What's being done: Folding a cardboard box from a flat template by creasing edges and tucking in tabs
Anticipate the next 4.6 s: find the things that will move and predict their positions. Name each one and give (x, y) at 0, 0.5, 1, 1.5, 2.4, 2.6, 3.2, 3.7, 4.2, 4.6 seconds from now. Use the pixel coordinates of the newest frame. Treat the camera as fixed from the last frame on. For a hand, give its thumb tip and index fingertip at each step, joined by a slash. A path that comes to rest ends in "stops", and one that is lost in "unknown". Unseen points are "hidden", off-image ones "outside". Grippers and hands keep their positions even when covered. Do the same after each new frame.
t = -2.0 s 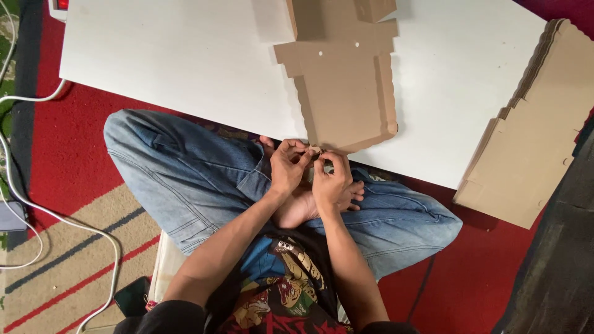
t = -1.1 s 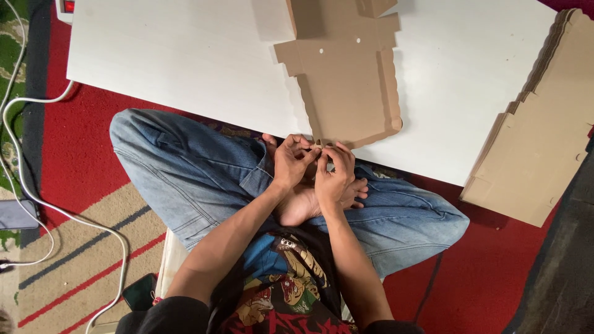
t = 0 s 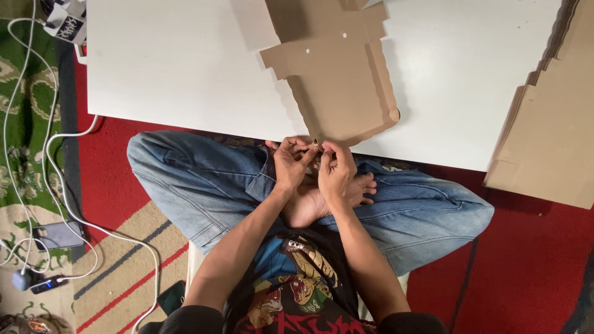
brown cardboard clamshell box template: (327, 48) (329, 51) (325, 58) (319, 60) (315, 61) (313, 62) (316, 62) stops
left hand: (318, 148)/(306, 145) (317, 152)/(307, 144) (314, 167)/(323, 150) (311, 169)/(315, 154) (314, 169)/(309, 160) (315, 170)/(310, 160) (319, 169)/(311, 154) (316, 168)/(314, 151) (320, 167)/(314, 150) (315, 164)/(309, 147)
right hand: (329, 149)/(323, 144) (325, 148)/(322, 145) (322, 157)/(322, 156) (318, 158)/(326, 157) (319, 158)/(326, 155) (319, 158)/(325, 155) (321, 156)/(328, 153) (321, 156)/(329, 153) (320, 155)/(329, 151) (319, 154)/(327, 144)

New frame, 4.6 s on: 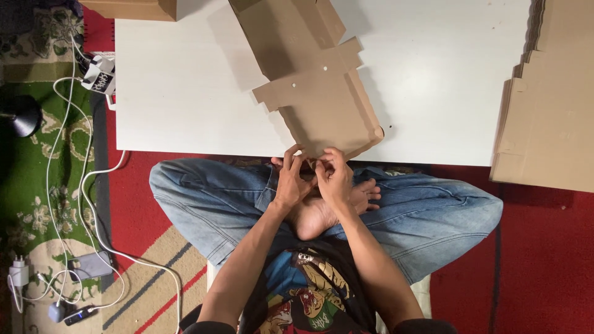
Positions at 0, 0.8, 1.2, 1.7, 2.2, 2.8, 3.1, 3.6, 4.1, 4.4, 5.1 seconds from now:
brown cardboard clamshell box template: (310, 80) (300, 73) (300, 71) (300, 71) (307, 81) (322, 92) (324, 90) (325, 89) (326, 92) (324, 95) (323, 100)
left hand: (317, 173)/(310, 157) (306, 162)/(295, 151) (309, 163)/(297, 153) (302, 165)/(293, 152) (303, 161)/(298, 165) (292, 165)/(286, 164) (281, 141)/(264, 131) (282, 114)/(265, 107) (292, 122)/(283, 108) (289, 127)/(281, 106) (290, 117)/(288, 104)
right hand: (320, 163)/(325, 152) (304, 157)/(303, 154) (307, 158)/(306, 156) (307, 154)/(310, 154) (313, 167)/(311, 160) (298, 178)/(301, 169) (346, 149)/(347, 142) (360, 113)/(384, 95) (357, 121)/(368, 100) (362, 126)/(371, 99) (363, 132)/(363, 101)

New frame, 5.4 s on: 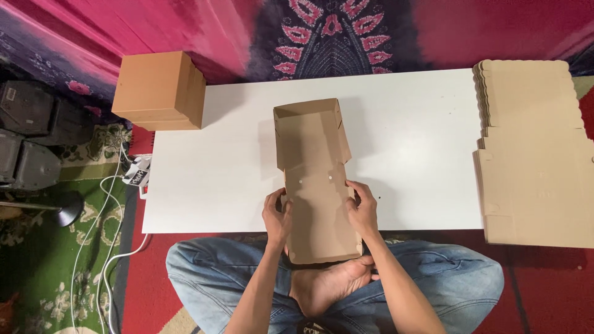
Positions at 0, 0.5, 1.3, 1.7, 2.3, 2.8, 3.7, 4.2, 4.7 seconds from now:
brown cardboard clamshell box template: (316, 180) (316, 181) (313, 183) (314, 186) (315, 193) (319, 198) (319, 192) (320, 193) (313, 191)
left hand: (289, 201)/(284, 189) (285, 204)/(286, 194) (291, 211)/(282, 183) (293, 212)/(290, 197) (292, 206)/(292, 201) (295, 209)/(295, 206) (310, 206)/(305, 206) (316, 204)/(316, 203) (282, 208)/(266, 202)
right hand: (351, 200)/(348, 182) (353, 200)/(350, 185) (345, 199)/(341, 176) (345, 201)/(339, 184) (346, 198)/(342, 194) (349, 202)/(348, 199) (327, 203)/(329, 201) (324, 201)/(327, 203) (352, 197)/(363, 188)

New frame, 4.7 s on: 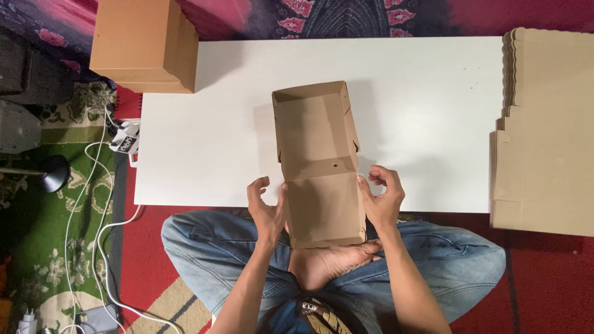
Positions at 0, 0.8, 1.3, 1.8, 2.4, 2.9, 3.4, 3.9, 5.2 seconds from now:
brown cardboard clamshell box template: (319, 169) (320, 172) (320, 216) (318, 211) (304, 197) (299, 194) (297, 195) (295, 195) (303, 187)
left hand: (284, 185)/(267, 178) (279, 174)/(279, 172) (278, 214)/(274, 207) (276, 208)/(277, 202) (275, 175)/(276, 173) (286, 179)/(282, 163) (313, 231)/(319, 225) (315, 231)/(319, 224) (320, 223)/(320, 220)
right hand: (360, 177)/(373, 168) (360, 171)/(362, 168) (358, 213)/(372, 198) (353, 209)/(358, 200) (329, 220)/(338, 213) (309, 230)/(324, 228) (315, 235)/(329, 227) (322, 235)/(330, 227) (321, 224)/(334, 220)

